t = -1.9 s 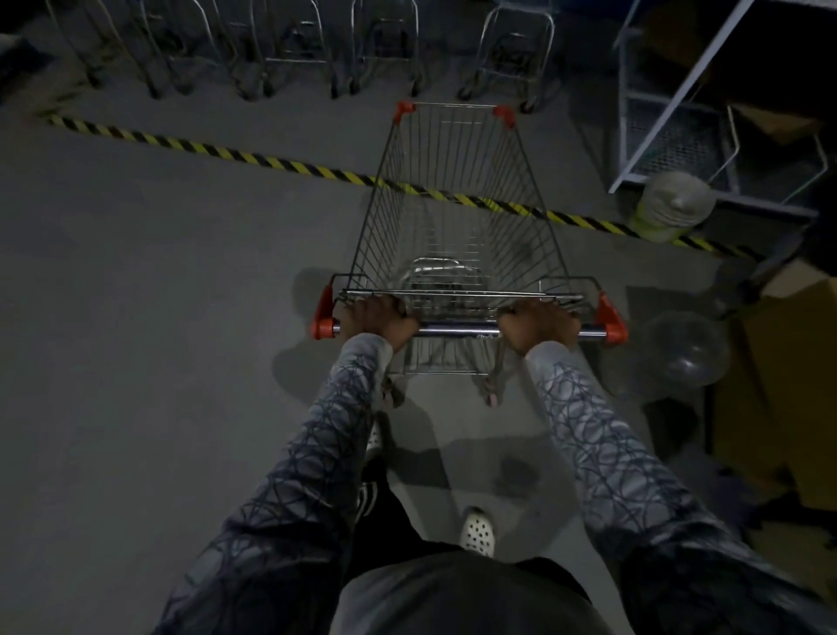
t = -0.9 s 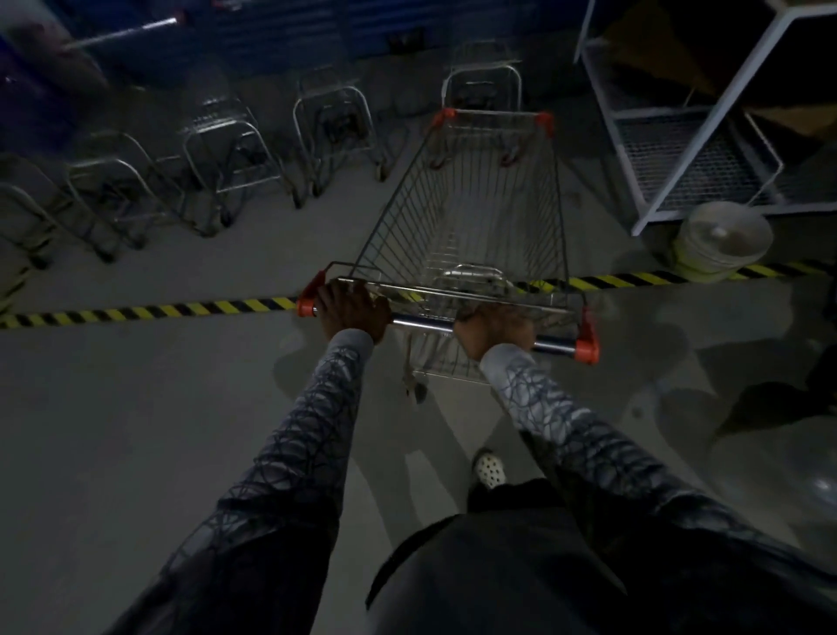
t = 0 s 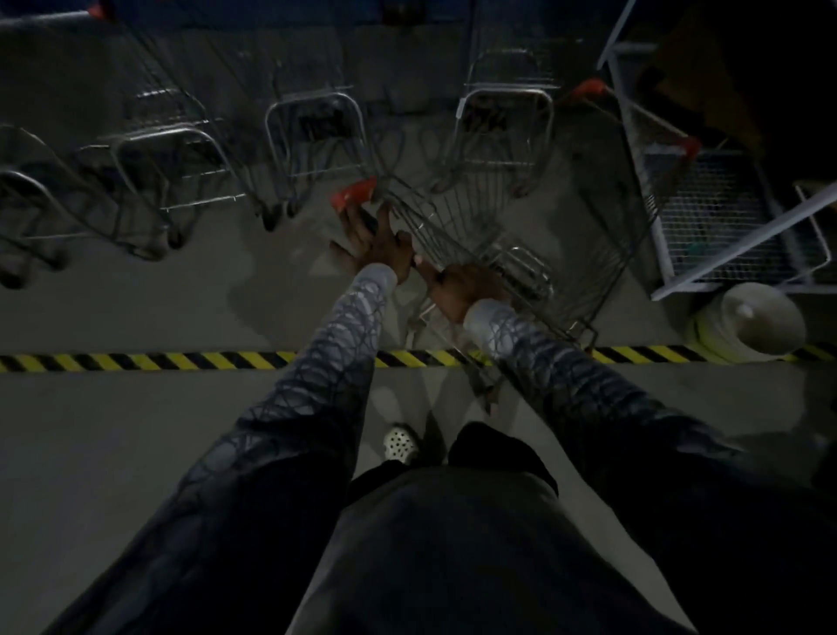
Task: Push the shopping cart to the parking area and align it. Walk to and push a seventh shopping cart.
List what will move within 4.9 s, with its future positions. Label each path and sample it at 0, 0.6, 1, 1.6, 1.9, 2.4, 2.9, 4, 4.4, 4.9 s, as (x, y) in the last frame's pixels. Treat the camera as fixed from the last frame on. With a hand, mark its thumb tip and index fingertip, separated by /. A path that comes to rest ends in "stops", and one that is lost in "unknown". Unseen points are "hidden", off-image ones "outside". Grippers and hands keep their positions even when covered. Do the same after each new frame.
wire shopping cart with red corners: (536, 236) (545, 111) (544, 75) (441, 50) hidden hidden hidden hidden hidden hidden
left hand: (403, 237)/(387, 210) (417, 102)/(393, 83) (432, 56)/(417, 47) (210, 144)/(182, 144) (60, 196)/(30, 207) outside outside outside outside outside
right hand: (415, 264)/(441, 282) (421, 136)/(428, 129) (439, 76)/(449, 112) (246, 112)/(261, 104) (111, 132)/(132, 136) outside outside outside outside outside

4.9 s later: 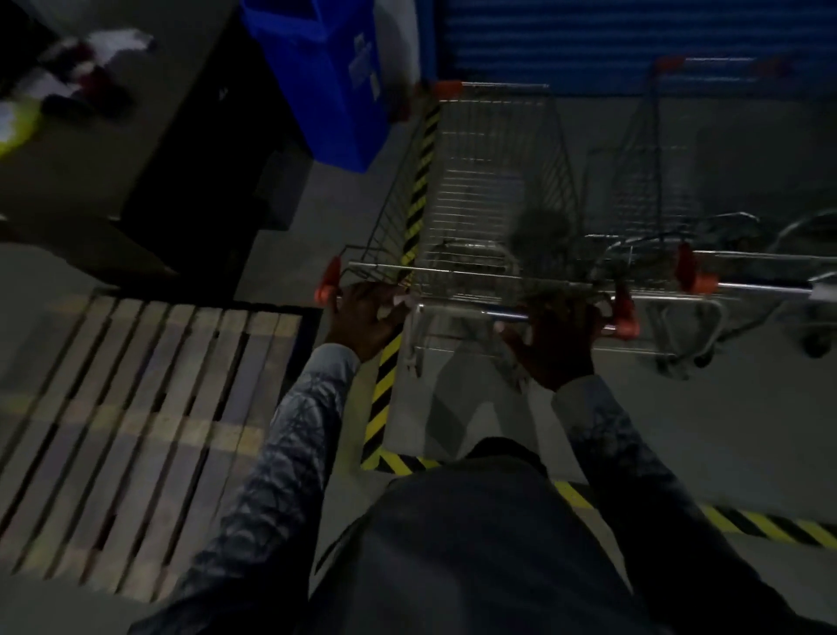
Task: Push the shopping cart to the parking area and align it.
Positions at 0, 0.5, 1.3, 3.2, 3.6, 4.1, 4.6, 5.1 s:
wire shopping cart with labelled handle: (477, 229) (484, 189) (473, 103) (454, 215) (463, 244) (470, 247) (493, 191) (512, 109)
left hand: (410, 304)/(402, 295) (395, 243)/(375, 228) (416, 103)/(398, 107) (347, 323)/(329, 300) (368, 397)/(351, 386) (380, 391)/(356, 381) (416, 274)/(390, 265) (455, 120)/(436, 109)
right hand: (503, 327)/(522, 313) (497, 255)/(524, 247) (496, 103)/(518, 89) (446, 335)/(491, 314) (477, 403)/(518, 372) (496, 412)/(535, 377) (518, 288)/(552, 259) (535, 120)/(568, 113)

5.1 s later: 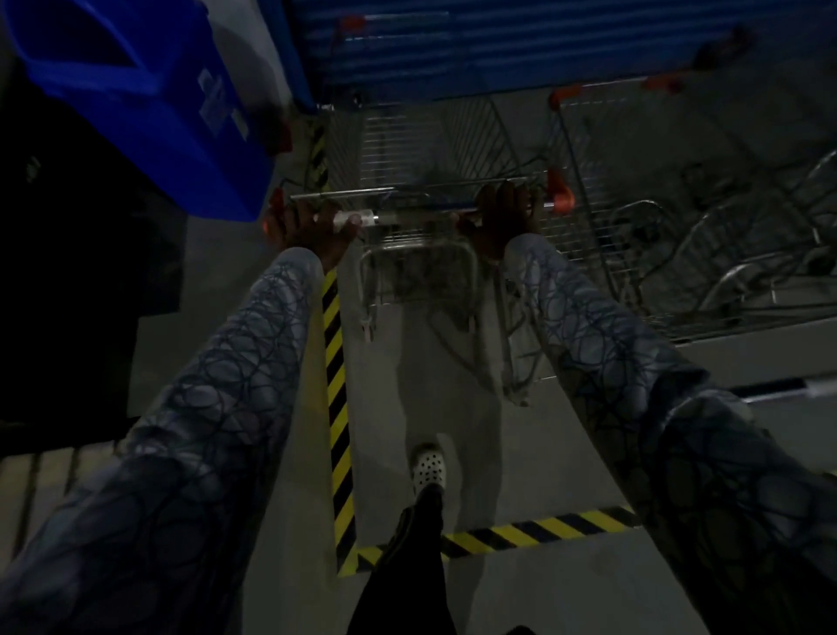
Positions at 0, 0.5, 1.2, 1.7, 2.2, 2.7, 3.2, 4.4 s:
wire shopping cart with labelled handle: (412, 151) (408, 187) (400, 308) (407, 381) (407, 430) (409, 437) (411, 447) (396, 456)
left hand: (355, 226)/(325, 208) (358, 301)/(325, 299) (339, 610)/(298, 577) outside outside outside outside outside
right hand: (456, 219)/(489, 191) (471, 297)/(499, 260) (494, 626)/(529, 537) outside outside outside outside outside

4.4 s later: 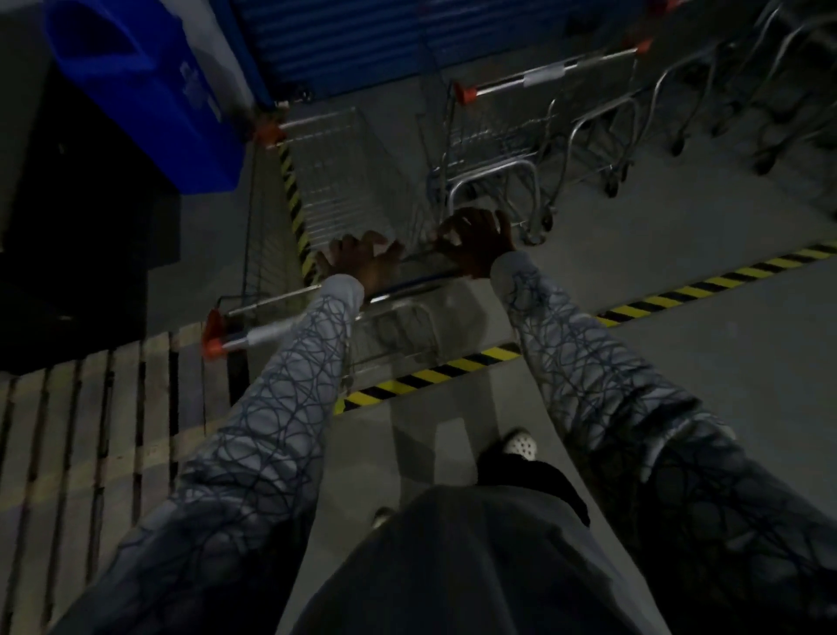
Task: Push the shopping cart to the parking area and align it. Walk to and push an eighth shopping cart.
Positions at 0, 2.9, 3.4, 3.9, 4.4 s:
wire shopping cart with labelled handle: (504, 92) hidden (464, 56) (476, 93) (499, 132)

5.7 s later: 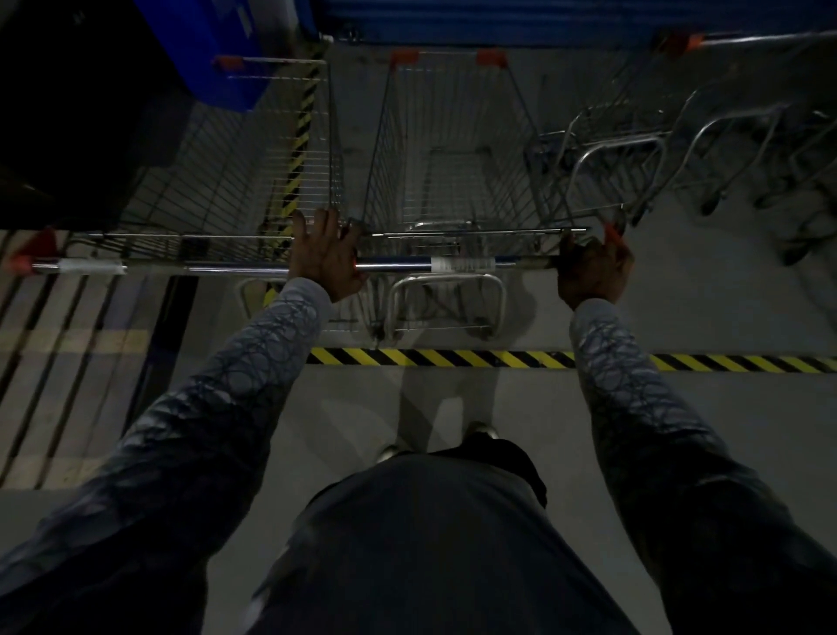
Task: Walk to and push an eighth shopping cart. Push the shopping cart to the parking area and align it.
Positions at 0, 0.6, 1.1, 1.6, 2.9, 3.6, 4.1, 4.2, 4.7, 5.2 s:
wire shopping cart with labelled handle: (229, 183) (229, 179) (233, 180) (230, 179) (342, 184) stops
wire shopping cart with chrome handle: (641, 85) (641, 85) (641, 85) (641, 85) (641, 85) (641, 85) (641, 85) outside outside outside
left hand: (363, 278)/(348, 229) (358, 282)/(349, 232) (352, 287)/(343, 237) (347, 289)/(343, 242) (509, 264)/(486, 232) (741, 163)/(698, 140) (783, 54)/(744, 41) (782, 46)/(752, 32) (737, 12)/(703, 19) outside
right hand: (569, 253)/(573, 252) (569, 255)/(578, 283) (568, 266)/(571, 293) (573, 269)/(575, 292) (607, 252)/(605, 265) (817, 161)/(821, 159) outside/(826, 75) (834, 57)/(829, 60) (788, 6)/(778, 8) outside

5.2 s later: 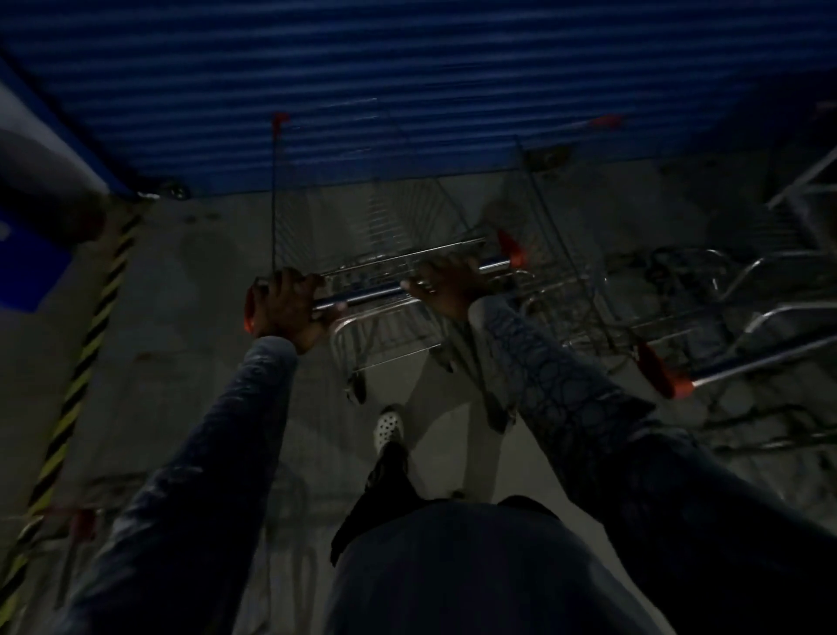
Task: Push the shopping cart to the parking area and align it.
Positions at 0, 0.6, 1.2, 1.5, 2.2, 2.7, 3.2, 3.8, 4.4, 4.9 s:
wire shopping cart with chrome handle: (373, 229) (332, 145) (369, 185) (398, 228) (426, 368) (401, 607) outside outside outside outside
left hand: (342, 304)/(318, 290) (303, 220)/(270, 214) (338, 265)/(304, 272) (368, 314)/(327, 311) (372, 474)/(332, 456) outside outside outside outside outside
right hand: (405, 286)/(417, 273) (377, 186)/(405, 179) (415, 241)/(437, 231) (451, 288)/(468, 273) (480, 450)/(499, 418) outside/(525, 627) outside outside outside outside

